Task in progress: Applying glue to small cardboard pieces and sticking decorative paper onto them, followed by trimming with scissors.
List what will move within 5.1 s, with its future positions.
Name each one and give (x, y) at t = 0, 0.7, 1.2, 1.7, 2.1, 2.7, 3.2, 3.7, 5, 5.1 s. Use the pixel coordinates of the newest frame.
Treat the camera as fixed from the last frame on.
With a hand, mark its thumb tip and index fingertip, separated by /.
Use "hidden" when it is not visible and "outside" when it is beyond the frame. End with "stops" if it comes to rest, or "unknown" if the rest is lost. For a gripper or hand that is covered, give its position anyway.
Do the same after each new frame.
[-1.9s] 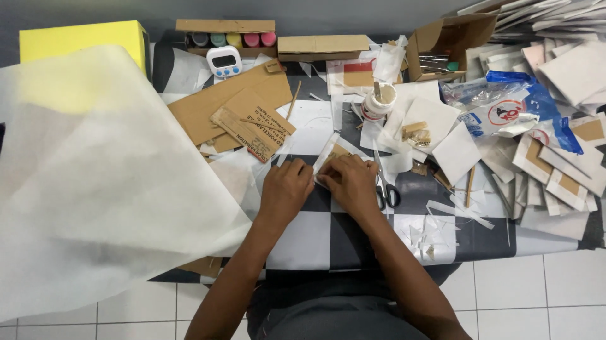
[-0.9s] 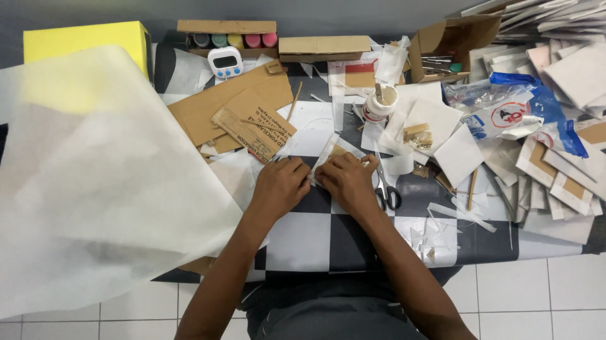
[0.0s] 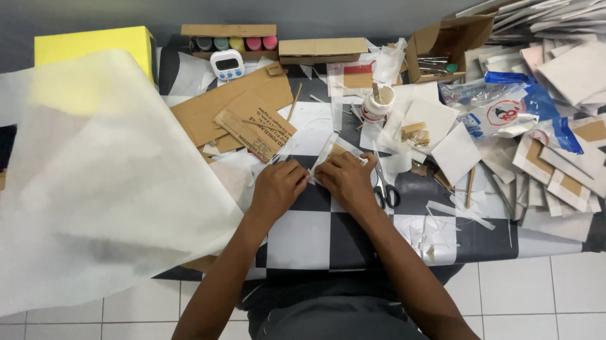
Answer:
black-handled scissors: (382, 180) (382, 180) (382, 180) (380, 185) (374, 191) (351, 176) (348, 174) stops
right hand: (319, 175)/(318, 172) (328, 172)/(329, 170) (388, 207)/(398, 199) (378, 210)/(389, 192) (387, 215)/(378, 192) (373, 187)/(359, 172) (365, 178)/(353, 170) (363, 177)/(355, 172) (358, 179)/(353, 174) (358, 181)/(353, 174)

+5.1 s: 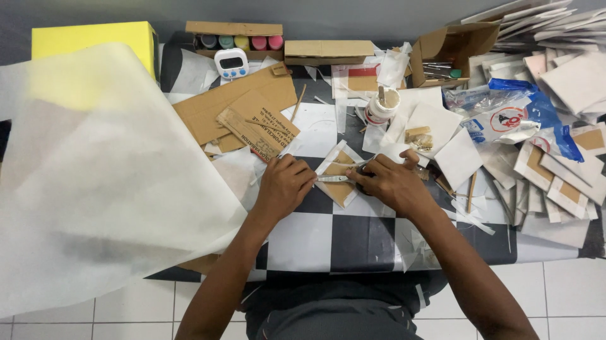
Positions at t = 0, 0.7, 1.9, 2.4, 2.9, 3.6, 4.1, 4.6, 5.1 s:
cardboard square wrapped in white paper: (342, 175) (343, 176) (340, 177) (343, 178) (343, 181) (340, 178) (346, 185) (356, 188) (351, 188)
black-handled scissors: (347, 178) (346, 179) (404, 193) (400, 197) (407, 198) stops
left hand: (313, 177)/(313, 178) (315, 178)/(315, 178) (277, 175)/(287, 153) (326, 178)/(330, 166) (326, 181)/(330, 173) (320, 174)/(319, 156) (325, 176)/(326, 167) (332, 188)/(328, 192) (333, 188)/(327, 180)
right hand: (360, 184)/(356, 177) (357, 183)/(352, 179) (411, 212)/(413, 196) (400, 219)/(406, 203) (358, 203)/(358, 185) (358, 192)/(372, 168) (362, 190)/(365, 179) (372, 178)/(372, 166) (353, 169)/(346, 161)

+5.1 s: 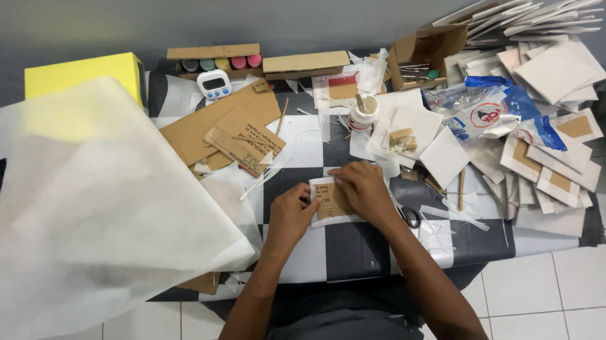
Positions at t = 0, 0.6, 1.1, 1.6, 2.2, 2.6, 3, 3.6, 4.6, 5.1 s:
left hand: (319, 201)/(314, 194) (311, 191)/(315, 187) (317, 192)/(317, 185) (317, 194)/(317, 188) (317, 194)/(315, 185) (317, 195)/(317, 186) (316, 195)/(317, 185) (317, 194)/(315, 184) (313, 183)/(319, 175) (314, 178)/(312, 177)
right hand: (338, 180)/(330, 173) (332, 186)/(324, 179) (331, 187)/(325, 180) (321, 180)/(321, 178) (320, 175)/(322, 174) (320, 174)/(321, 173) (322, 177)/(322, 174) (324, 182)/(325, 179) stops

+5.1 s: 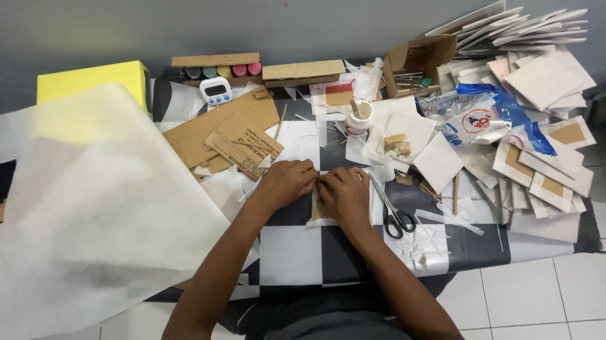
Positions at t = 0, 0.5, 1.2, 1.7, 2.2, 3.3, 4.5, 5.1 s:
black-handled scissors: (390, 207) (390, 207) (390, 207) (388, 210) (386, 212) (345, 199) stops
right hand: (321, 185)/(321, 181) (320, 184)/(321, 181) (320, 186)/(320, 184) (388, 224)/(396, 216) (390, 241)/(392, 216) (360, 215)/(351, 199) (362, 211)/(351, 200) (360, 210)/(349, 197)

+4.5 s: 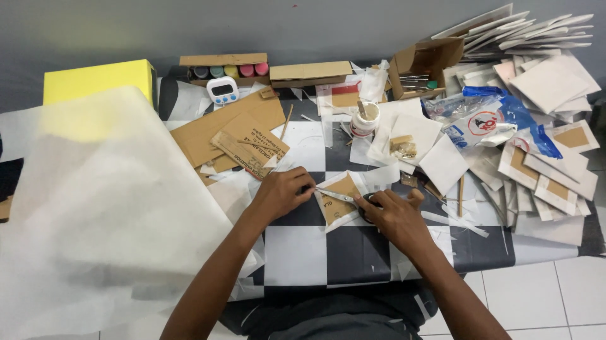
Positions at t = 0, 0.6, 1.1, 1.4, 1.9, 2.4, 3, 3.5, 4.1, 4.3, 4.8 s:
left hand: (313, 189)/(312, 187) (314, 188)/(312, 188) (314, 187)/(312, 186) (313, 193)/(316, 180) (318, 195)/(317, 183) (317, 194)/(318, 184) (317, 194)/(318, 180) (316, 195)/(318, 177) stops

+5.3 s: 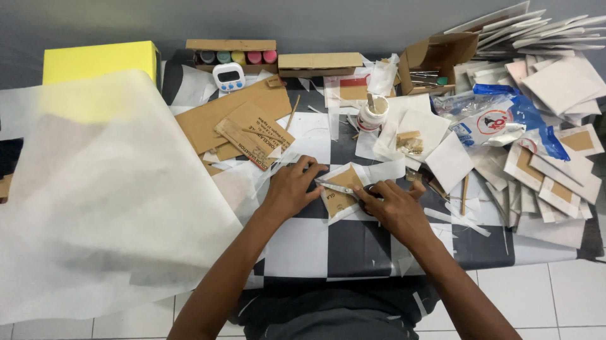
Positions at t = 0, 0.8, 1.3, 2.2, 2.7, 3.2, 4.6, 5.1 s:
cardboard square wrapped in white paper: (344, 192) (345, 192) (343, 191) (345, 192) (344, 192) (345, 191) (337, 175) (334, 182)
black-handled scissors: (351, 192) (352, 192) (349, 190) (351, 192) (348, 192) (415, 195) (407, 190) (407, 190)
left hand: (321, 187)/(324, 169) (321, 188)/(323, 175) (320, 188)/(323, 175) (320, 189)/(323, 175) (320, 188)/(323, 174) (319, 188)/(322, 176) (320, 188)/(313, 181) (326, 197)/(329, 190)
right hand: (367, 204)/(357, 192) (368, 203)/(355, 192) (365, 203)/(356, 191) (366, 205)/(355, 191) (363, 205)/(354, 194) (418, 210)/(423, 197) (348, 209)/(355, 198) (360, 192)/(367, 181)

